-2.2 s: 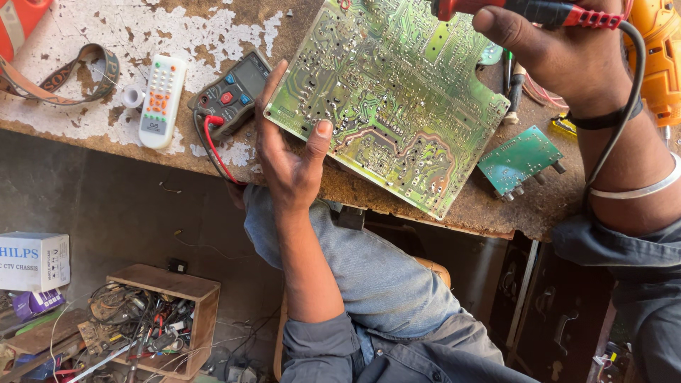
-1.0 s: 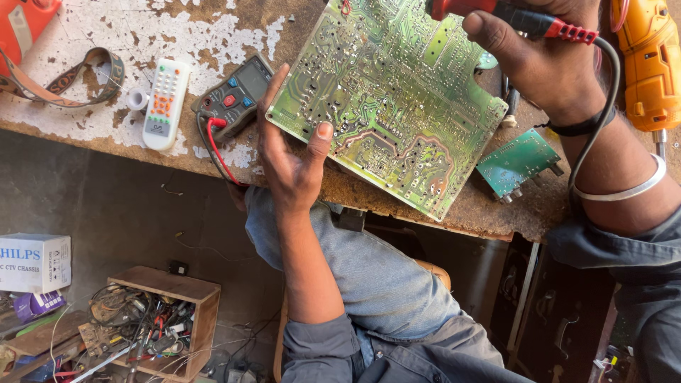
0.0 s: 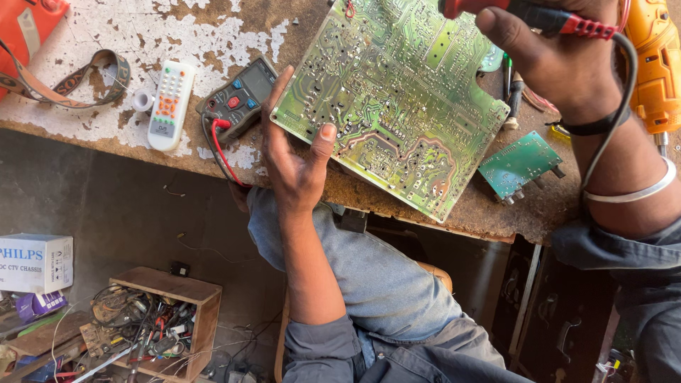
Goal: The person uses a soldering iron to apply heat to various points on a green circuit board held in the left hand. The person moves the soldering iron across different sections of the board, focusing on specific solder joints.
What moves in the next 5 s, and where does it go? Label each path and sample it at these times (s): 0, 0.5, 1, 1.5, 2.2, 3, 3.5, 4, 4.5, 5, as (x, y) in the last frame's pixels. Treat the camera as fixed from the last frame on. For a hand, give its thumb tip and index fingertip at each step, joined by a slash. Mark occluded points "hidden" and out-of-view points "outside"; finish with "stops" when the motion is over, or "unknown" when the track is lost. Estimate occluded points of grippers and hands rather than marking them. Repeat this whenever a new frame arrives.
red and black soldering iron: (495, 4) (492, 3) (497, 16) (496, 10) (473, 27) (465, 26) outside (485, 8) stops
right hand: (479, 35)/(468, 30) (486, 28)/(478, 21) (492, 26)/(486, 16) (485, 28)/(484, 12) (470, 44)/(467, 15) (463, 48)/(462, 10) (507, 7)/(485, 6) (489, 25)/(479, 14) (485, 10)/(484, 10) (483, 17)/(478, 14)

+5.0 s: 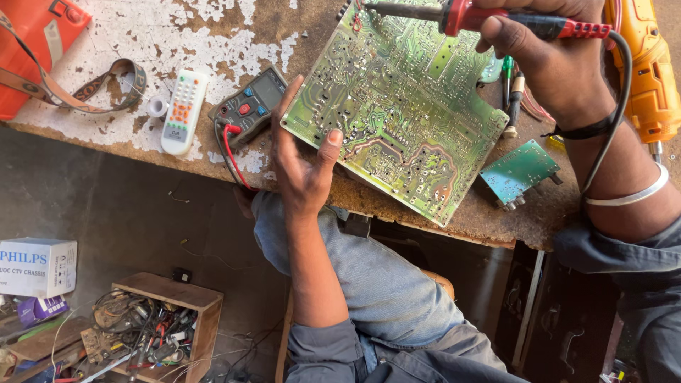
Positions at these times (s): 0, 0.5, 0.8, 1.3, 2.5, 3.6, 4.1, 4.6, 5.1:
right hand: (485, 29)/(480, 27) (489, 26)/(485, 22) (490, 28)/(485, 17) (483, 28)/(479, 22) (483, 38)/(479, 22) (486, 41)/(476, 22) (497, 14)/(491, 25) (508, 13)/(492, 13) (502, 17)/(486, 35)

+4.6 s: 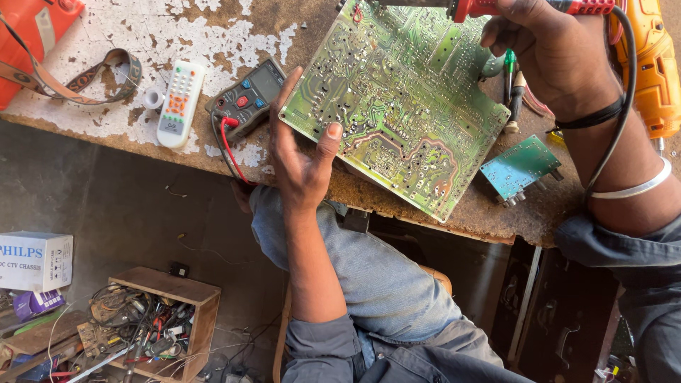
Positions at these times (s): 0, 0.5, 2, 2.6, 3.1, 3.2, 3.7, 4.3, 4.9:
large green circuit board: (397, 95) (397, 94) (384, 111) (368, 121) (442, 84) (439, 85) (403, 94) (398, 98) (398, 99)
red and black soldering iron: (492, 5) (489, 5) (485, 24) (481, 16) (573, 6) (559, 14) (503, 17) (493, 16) (489, 15)
left hand: (335, 126)/(298, 79) (333, 126)/(296, 81) (320, 155)/(277, 105) (317, 166)/(268, 124) (368, 107)/(333, 50) (367, 108)/(335, 52) (341, 123)/(305, 78) (337, 126)/(300, 83) (337, 126)/(299, 83)
right hand: (515, 5)/(497, 4) (509, 9)/(492, 27) (481, 31)/(478, 13) (475, 26)/(467, 10) (560, 3)/outside (550, 14)/(541, 12) (511, 28)/(499, 30) (501, 26)/(483, 31) (503, 16)/(486, 29)

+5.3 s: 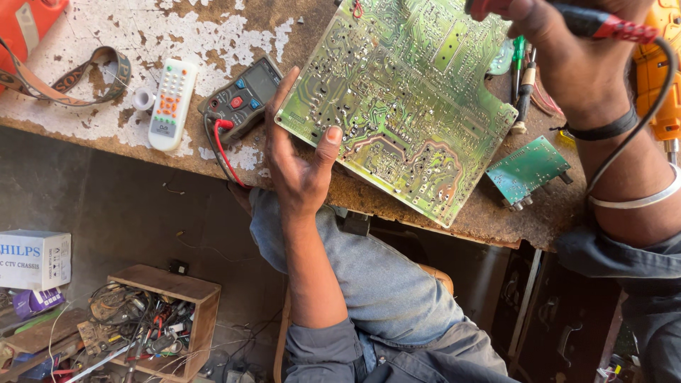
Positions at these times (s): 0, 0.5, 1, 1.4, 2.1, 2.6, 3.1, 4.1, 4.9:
red and black soldering iron: (507, 5) (525, 18) (519, 28) (507, 42) (503, 44) (507, 41) (507, 32) (503, 37) (506, 29)
right hand: (525, 3)/(507, 20) (551, 14)/(532, 36) (541, 25)/(536, 31) (515, 45)/(512, 40) (503, 59)/(501, 44) (510, 58)/(508, 40) (512, 49)/(501, 32) (513, 51)/(507, 34) (512, 53)/(506, 18)

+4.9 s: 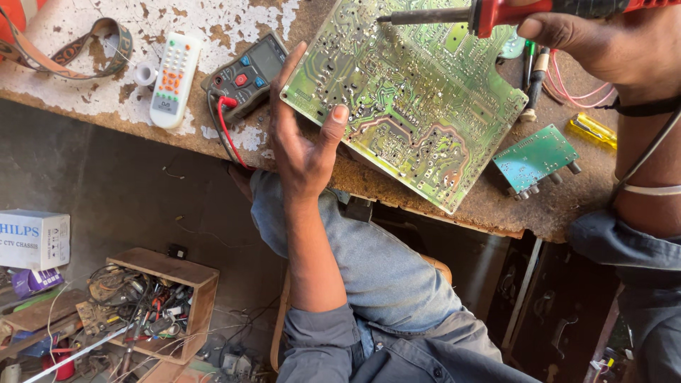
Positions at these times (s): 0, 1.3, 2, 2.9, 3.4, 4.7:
red and black soldering iron: (524, 10) (526, 11) (527, 9) (523, 9) outside outside
right hand: (528, 35)/outside (519, 34)/(516, 19) (521, 31)/(520, 21) (519, 30)/(521, 9) (533, 24)/(529, 4) outside

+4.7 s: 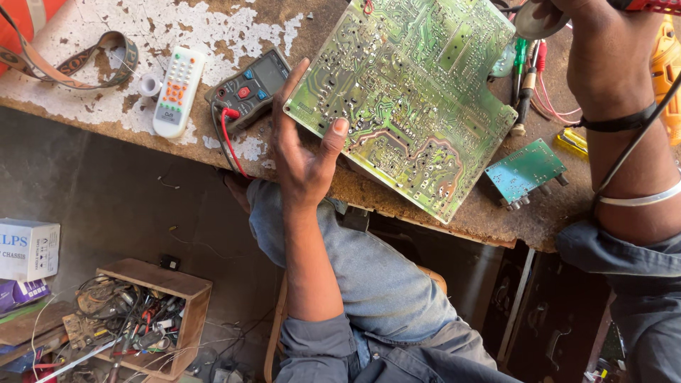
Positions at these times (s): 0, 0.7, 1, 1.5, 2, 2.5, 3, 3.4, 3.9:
red and black soldering iron: (633, 4) (513, 14) (495, 53) (492, 59) (491, 62) (495, 69) (498, 62) (498, 62) (499, 57)
right hand: (559, 16)/(558, 6) (530, 43)/(530, 27) (494, 68)/(496, 49) (494, 82)/(490, 55) (492, 88)/(484, 58) (498, 97)/(491, 70) (496, 88)/(490, 56) (494, 86)/(488, 57) (494, 74)/(494, 54)

